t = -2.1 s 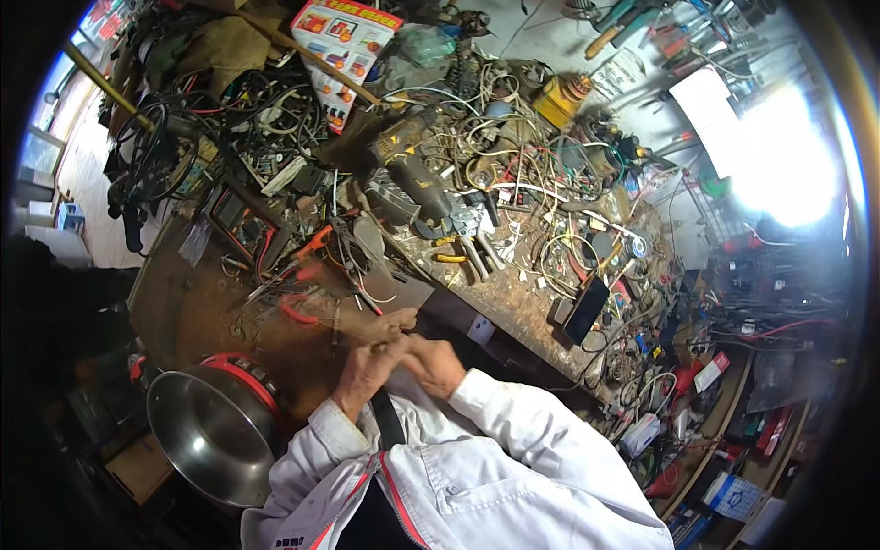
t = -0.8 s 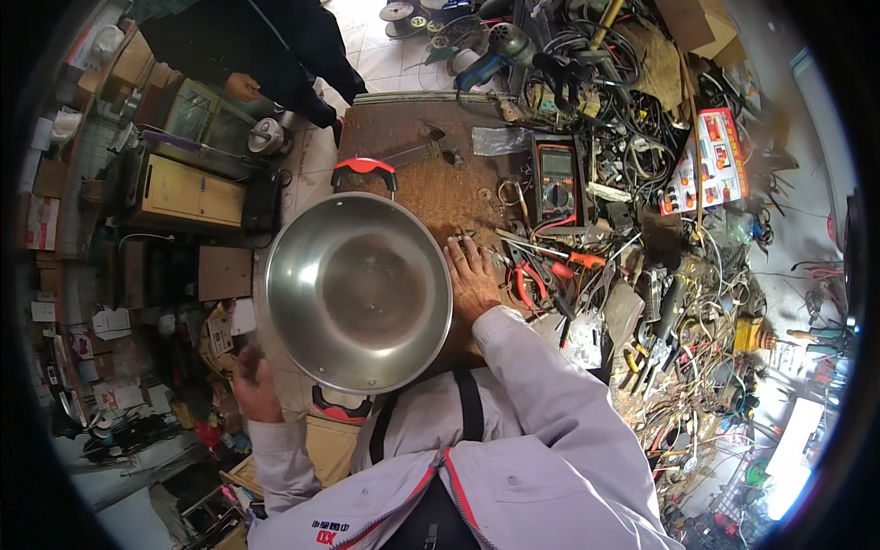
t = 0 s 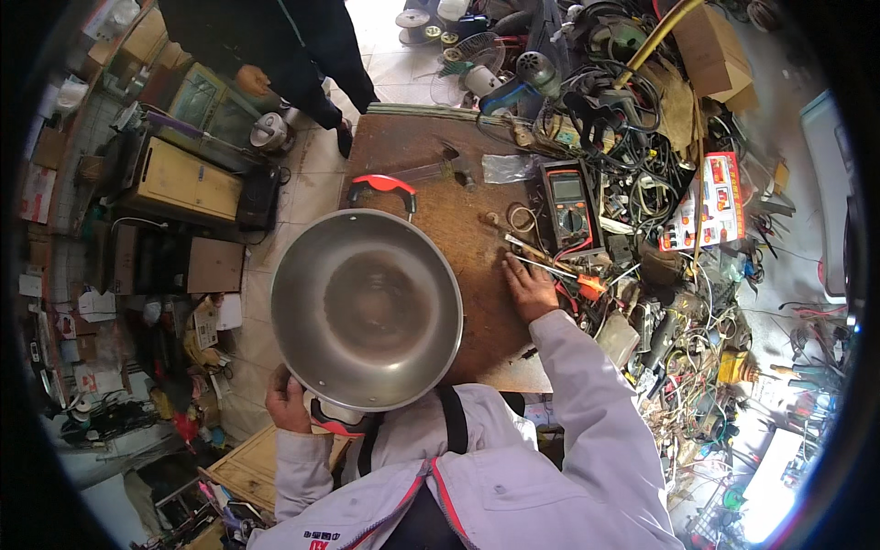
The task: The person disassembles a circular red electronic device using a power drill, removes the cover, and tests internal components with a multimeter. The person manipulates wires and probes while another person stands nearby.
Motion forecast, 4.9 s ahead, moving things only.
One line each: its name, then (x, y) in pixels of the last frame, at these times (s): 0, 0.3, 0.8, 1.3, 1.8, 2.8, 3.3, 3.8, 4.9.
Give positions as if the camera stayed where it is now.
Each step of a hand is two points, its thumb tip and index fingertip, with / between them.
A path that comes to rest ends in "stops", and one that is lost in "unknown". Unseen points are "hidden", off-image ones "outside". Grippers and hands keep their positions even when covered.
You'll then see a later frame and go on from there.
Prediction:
steel electric cooking pot with red and black base: (366, 309) (367, 309) (367, 309) (367, 309) (373, 304) (429, 301) (401, 327) (392, 336) (469, 321)
left hand: (289, 376)/(289, 361) (283, 372)/(290, 358) (283, 371)/(290, 360) (285, 367)/(291, 359) (423, 403)/(418, 387) (333, 315)/(343, 325) (313, 301)/(326, 294) (310, 302)/(323, 286) (351, 361)/(335, 295)
right hand: (516, 284)/(508, 262) (463, 308)/(452, 282) (481, 274)/(478, 247) (502, 285)/(496, 260) (456, 333)/(458, 325) (521, 289)/(525, 271) (473, 320)/(489, 297) (459, 324)/(475, 304) (526, 319)/(531, 305)

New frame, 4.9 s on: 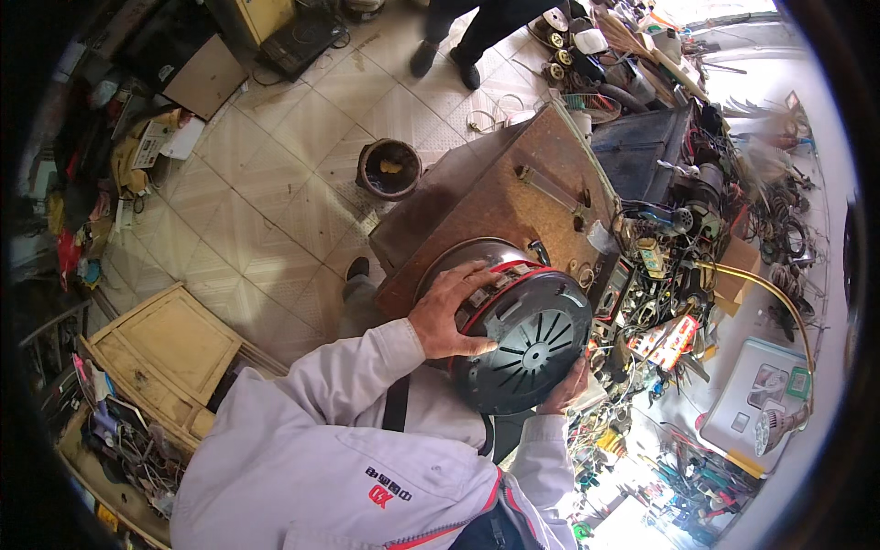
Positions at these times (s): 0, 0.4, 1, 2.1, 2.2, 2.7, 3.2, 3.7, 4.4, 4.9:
left hand: (492, 351)/(494, 274) (491, 353)/(493, 275) (500, 339)/(515, 266) (504, 338)/(517, 267) (504, 338)/(518, 268) (484, 358)/(495, 269) (467, 380)/(469, 288) (490, 368)/(499, 286) (479, 379)/(471, 301) (480, 377)/(473, 298)

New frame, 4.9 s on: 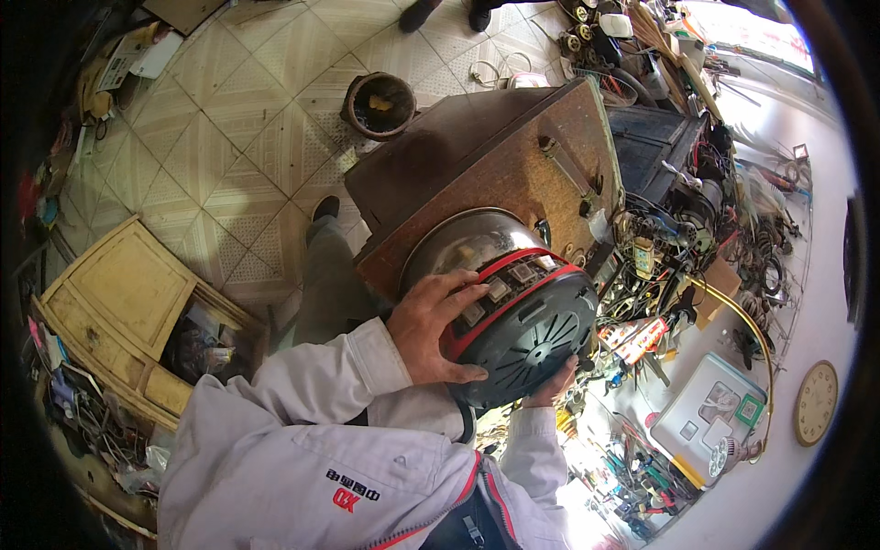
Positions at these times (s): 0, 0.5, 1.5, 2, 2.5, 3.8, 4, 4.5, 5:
steel electric cooking pot with red and black base: (505, 309) (503, 309) (519, 325) (473, 284) (445, 253) (520, 322) (528, 322) (535, 326) (541, 331)
black and yellow cordless drill: hidden hidden hidden (564, 374) (568, 371) (597, 468) (580, 462) (599, 436) (596, 430)
left hand: (481, 374)/(485, 285) (475, 379)/(470, 297) (498, 350)/(499, 271) (482, 257)/(493, 210) (448, 215)/(457, 170) (521, 284)/(517, 237) (532, 282)/(527, 233) (532, 287)/(531, 236) (536, 293)/(536, 241)
right hand: (581, 356)/(561, 345) (582, 356)/(565, 338) (559, 344)/(550, 330) (485, 388)/(484, 384) (535, 396)/(534, 392) (587, 469)/(587, 457) (564, 466)/(576, 456) (583, 455)/(603, 434) (591, 450)/(596, 428)

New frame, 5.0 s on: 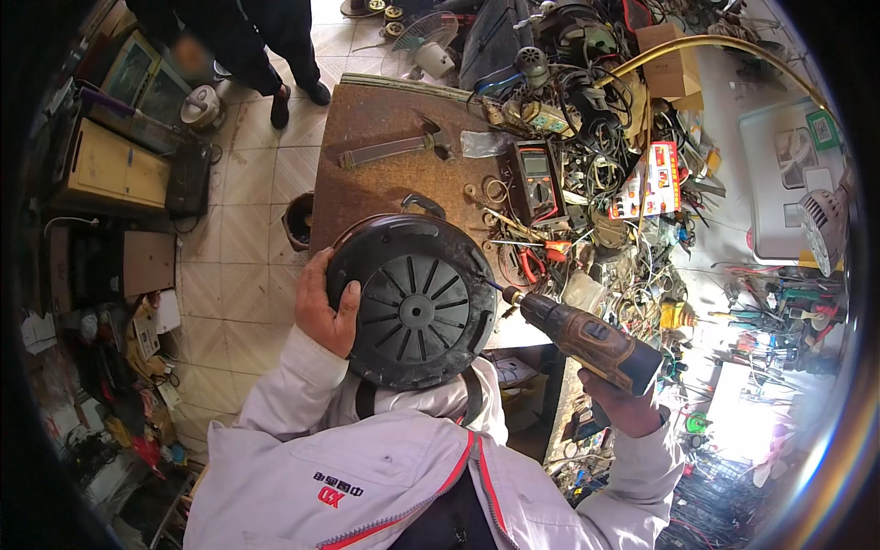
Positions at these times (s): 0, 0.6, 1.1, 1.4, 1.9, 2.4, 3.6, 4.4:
black and yellow cordless drill: (594, 344) (598, 301) (591, 318) (590, 316) (593, 323) (605, 325) (560, 423) (565, 406)
left hand: (355, 285)/(327, 253) (359, 286)/(328, 252) (359, 286)/(330, 252) (359, 287)/(329, 252) (361, 287)/(329, 253) (359, 287)/(328, 253) (328, 287)/(337, 277) (339, 289)/(341, 277)
right hand: (590, 375)/(593, 341) (590, 345)/(587, 315) (592, 349)/(601, 328) (594, 345)/(607, 323) (594, 351)/(607, 333) (599, 362)/(601, 336) (567, 449)/(569, 431) (561, 440)/(558, 413)

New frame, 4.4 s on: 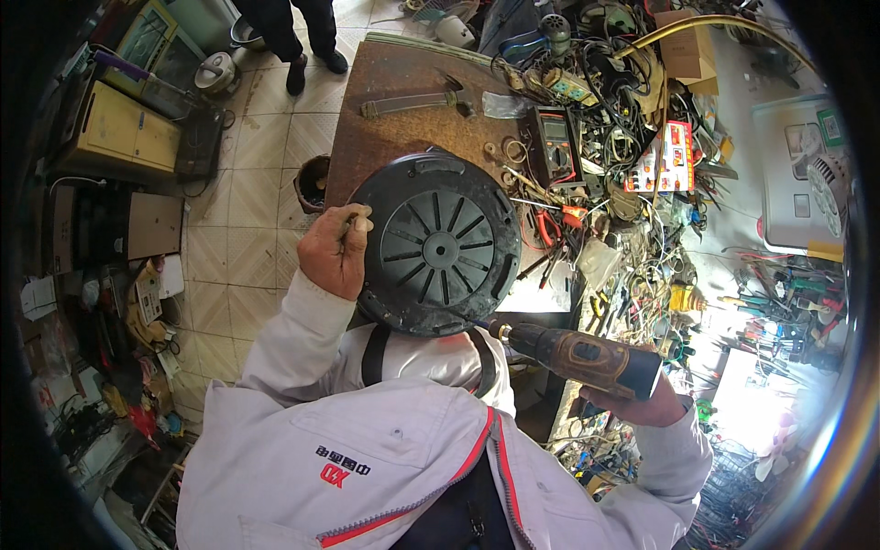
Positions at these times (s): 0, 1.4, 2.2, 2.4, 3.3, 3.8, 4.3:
steel electric cooking pot with red and black base: (435, 243) (433, 242) (429, 243) (429, 243) (424, 243) (418, 240) (412, 240)
black and yellow cordless drill: (588, 360) (556, 397) (561, 395) (567, 396) (526, 379) (497, 355) (458, 383)
left hand: (360, 220)/(362, 210) (363, 218)/(368, 210) (417, 280)/(429, 272) (419, 284)/(431, 275) (358, 260)/(338, 242) (371, 262)/(347, 247) (369, 264)/(345, 252)
right hand: (584, 397)/(582, 367) (580, 414)/(585, 384) (580, 418)/(590, 386) (581, 422)/(582, 379) (540, 414)/(528, 361) (511, 398)/(497, 343) (495, 376)/(481, 336)

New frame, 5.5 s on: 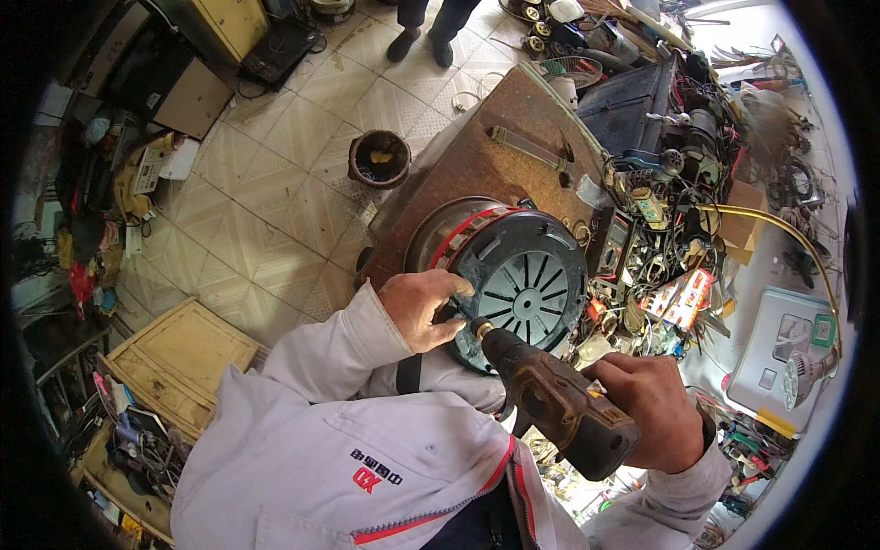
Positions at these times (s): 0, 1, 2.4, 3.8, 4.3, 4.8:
black and yellow cordless drill: (561, 406) (643, 355) (643, 285) (649, 297) stops
left hand: (458, 321)/(466, 293) (471, 240)/(470, 249) (498, 230)/(481, 220) (505, 232)/(495, 211) stops
right hand: (579, 422)/(588, 389) (631, 392)/(640, 353) (651, 322)/(655, 297) (637, 350)/(650, 295) (653, 331)/(658, 299) (650, 334)/(652, 301)

